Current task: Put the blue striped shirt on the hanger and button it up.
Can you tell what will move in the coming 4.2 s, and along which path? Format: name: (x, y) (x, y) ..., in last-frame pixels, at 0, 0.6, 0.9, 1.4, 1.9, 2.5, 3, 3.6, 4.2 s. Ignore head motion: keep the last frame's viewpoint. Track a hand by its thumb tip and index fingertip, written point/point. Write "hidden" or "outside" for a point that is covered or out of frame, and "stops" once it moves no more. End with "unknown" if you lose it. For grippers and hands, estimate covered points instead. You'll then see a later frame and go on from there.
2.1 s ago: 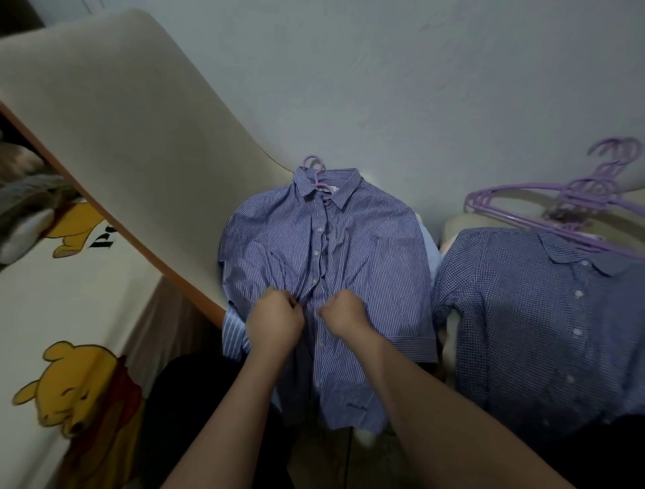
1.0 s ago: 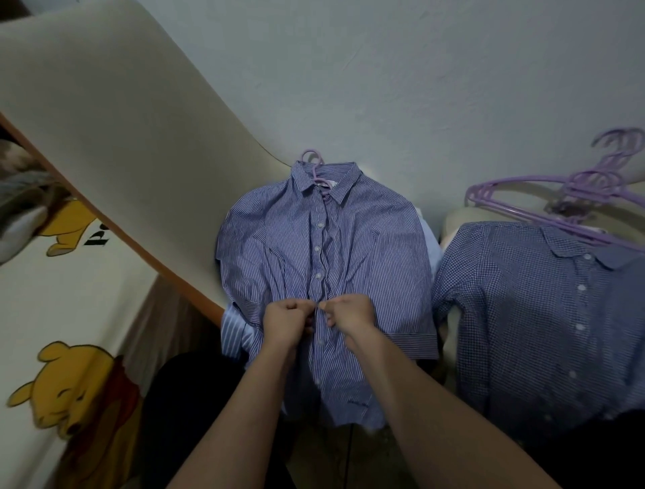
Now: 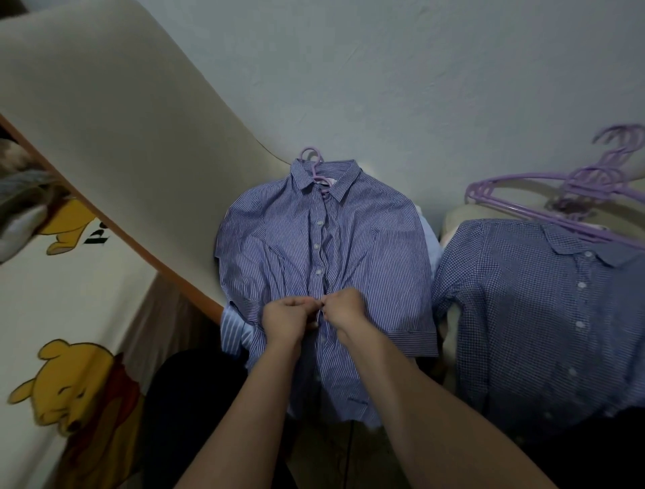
blue striped shirt: (328, 267) (328, 267) (328, 267) (328, 275) (325, 281) stops
left hand: (318, 306)/(317, 305) (311, 298)/(307, 308) (312, 303)/(313, 309) (312, 344)/(306, 327) (305, 344)/(312, 312) (310, 366)/(305, 370) (313, 388)/(301, 394) (319, 355)/(302, 356) (310, 352)/(311, 354)
right hand: (325, 303)/(319, 306) (332, 297)/(326, 303) (331, 296)/(327, 302) (325, 333)/(328, 311) (330, 340)/(328, 339) (343, 357)/(328, 356) (339, 356)/(327, 355) (320, 347)/(326, 350) (317, 349)/(324, 351)

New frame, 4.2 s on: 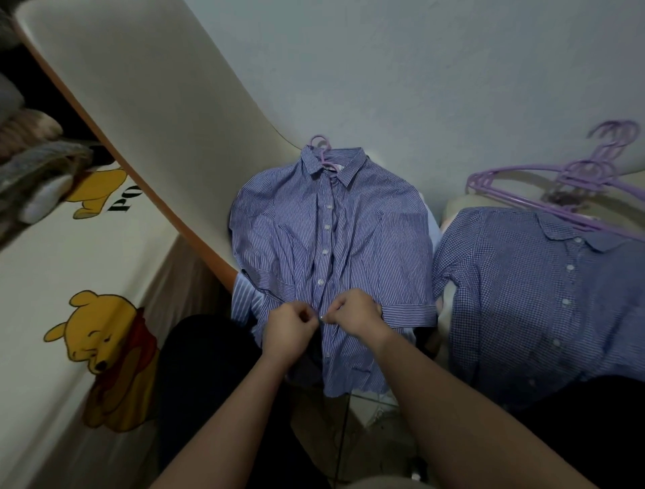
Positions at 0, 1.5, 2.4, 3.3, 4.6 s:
blue striped shirt: (331, 257) (331, 257) (332, 258) (330, 262) (329, 270)
left hand: (314, 318)/(315, 320) (326, 314)/(319, 321) (323, 333)/(313, 330) (308, 344)/(307, 350) (313, 358)/(315, 357)
right hand: (321, 316)/(327, 318) (317, 309)/(330, 318) (336, 322)/(334, 322) (325, 339)/(321, 334) (325, 356)/(320, 361)

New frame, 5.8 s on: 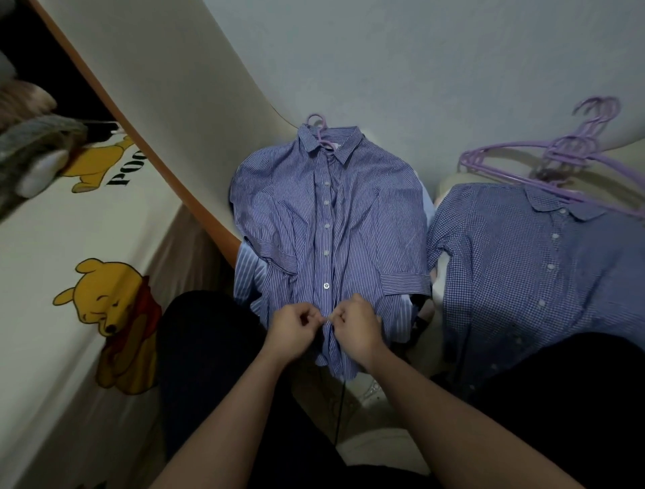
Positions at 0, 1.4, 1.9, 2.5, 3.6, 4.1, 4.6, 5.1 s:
blue striped shirt: (330, 239) (330, 244) (330, 240) (338, 239) (339, 222) (340, 206) (341, 170) (367, 172)
purple plastic hanger: (326, 143) (326, 143) (326, 143) (326, 143) (332, 144) (332, 96) outside outside
left hand: (321, 317)/(319, 323) (319, 352)/(316, 352) (324, 340)/(314, 332) (340, 212)/(327, 190) (341, 219)/(326, 200) (342, 215)/(329, 194) (313, 96)/(297, 92) outside
right hand: (335, 313)/(331, 323) (347, 345)/(344, 342) (346, 334)/(347, 335) (350, 173)/(347, 168) (349, 136)/(339, 126) (346, 85)/(343, 76) outside outside

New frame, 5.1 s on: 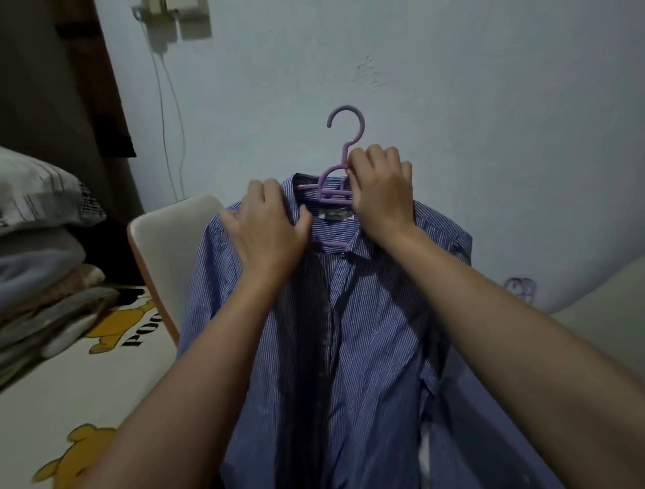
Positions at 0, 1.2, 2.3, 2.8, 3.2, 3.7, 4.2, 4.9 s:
blue striped shirt: (333, 353) outside (607, 467) (557, 430) (527, 426) (532, 428) (545, 399) (530, 421)
purple plastic hanger: (337, 188) outside (607, 319) (541, 343) (534, 354) (534, 354) (539, 319) (522, 344)
purple plastic hanger: (510, 322) (510, 322) (510, 322) (510, 322) (513, 317) (532, 289) (574, 258) (510, 305)
purple plastic hanger: (521, 314) (521, 314) (521, 314) (521, 314) (521, 318) (544, 290) (588, 260) (516, 310)
left hand: (300, 207)/(279, 203) (615, 267)/(538, 291) (515, 329)/(502, 325) (516, 335)/(499, 345) (498, 350)/(489, 360) (499, 356)/(488, 365) (505, 313)/(493, 318) (495, 336)/(483, 345)
right hand: (357, 170)/(357, 166) outside (633, 303)/(634, 305) (559, 329)/(559, 326) (555, 334)/(557, 321) (588, 305)/(586, 300) (629, 285)/(631, 284) (551, 312)/(547, 319)

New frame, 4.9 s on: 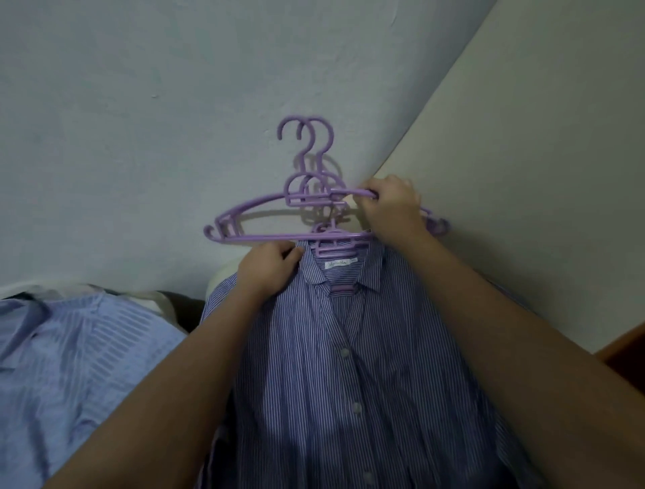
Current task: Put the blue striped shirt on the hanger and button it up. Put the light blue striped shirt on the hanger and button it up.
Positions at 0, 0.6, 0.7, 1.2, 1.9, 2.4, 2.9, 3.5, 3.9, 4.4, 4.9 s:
blue striped shirt: (353, 373) (344, 400) stops
light blue striped shirt: (61, 383) (61, 383) (61, 383) (61, 383) (113, 459) (106, 457) (64, 472) (43, 487) (45, 488) outside (42, 482)
purple plastic hanger: (307, 197) (303, 158) (281, 133) outside (14, 292) (65, 290) outside outside outside outside outside
purple plastic hanger: (324, 194) (325, 200) (323, 200) (310, 202) stops
left hand: (302, 246)/(292, 262) (229, 224)/(227, 255) (195, 219)/(204, 260) outside outside outside outside outside outside outside outside
right hand: (360, 189)/(357, 199) (372, 168)/(372, 171) (361, 155)/(367, 164) (93, 116)/(79, 125) (94, 294)/(104, 306) (137, 291)/(137, 301) (33, 298)/(36, 311) outside outside outside (69, 300)/(51, 306)

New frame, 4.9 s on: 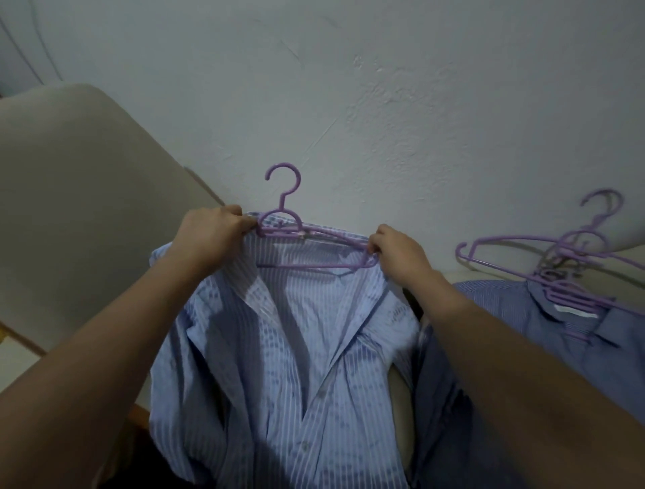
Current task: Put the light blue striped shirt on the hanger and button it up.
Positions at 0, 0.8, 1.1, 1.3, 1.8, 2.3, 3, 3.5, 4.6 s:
light blue striped shirt: (292, 358) (303, 339) (304, 344) (300, 343) (298, 328) (296, 320) (300, 312) stops
purple plastic hanger: (280, 228) (294, 235) (298, 253) stops
left hand: (250, 230)/(257, 222) (274, 237)/(274, 236) (283, 263)/(276, 245) (263, 264)/(247, 257) (270, 260)/(267, 283) (269, 264)/(266, 266) (277, 265)/(287, 272) (287, 272)/(280, 273) (288, 262)/(282, 262)
right hand: (383, 254)/(372, 253) (309, 234)/(305, 230) (308, 263)/(312, 242) (314, 275)/(323, 262) (309, 261)/(311, 261) (299, 261)/(305, 268) (300, 257)/(306, 267) (299, 255)/(305, 264) (306, 256)/(311, 261)

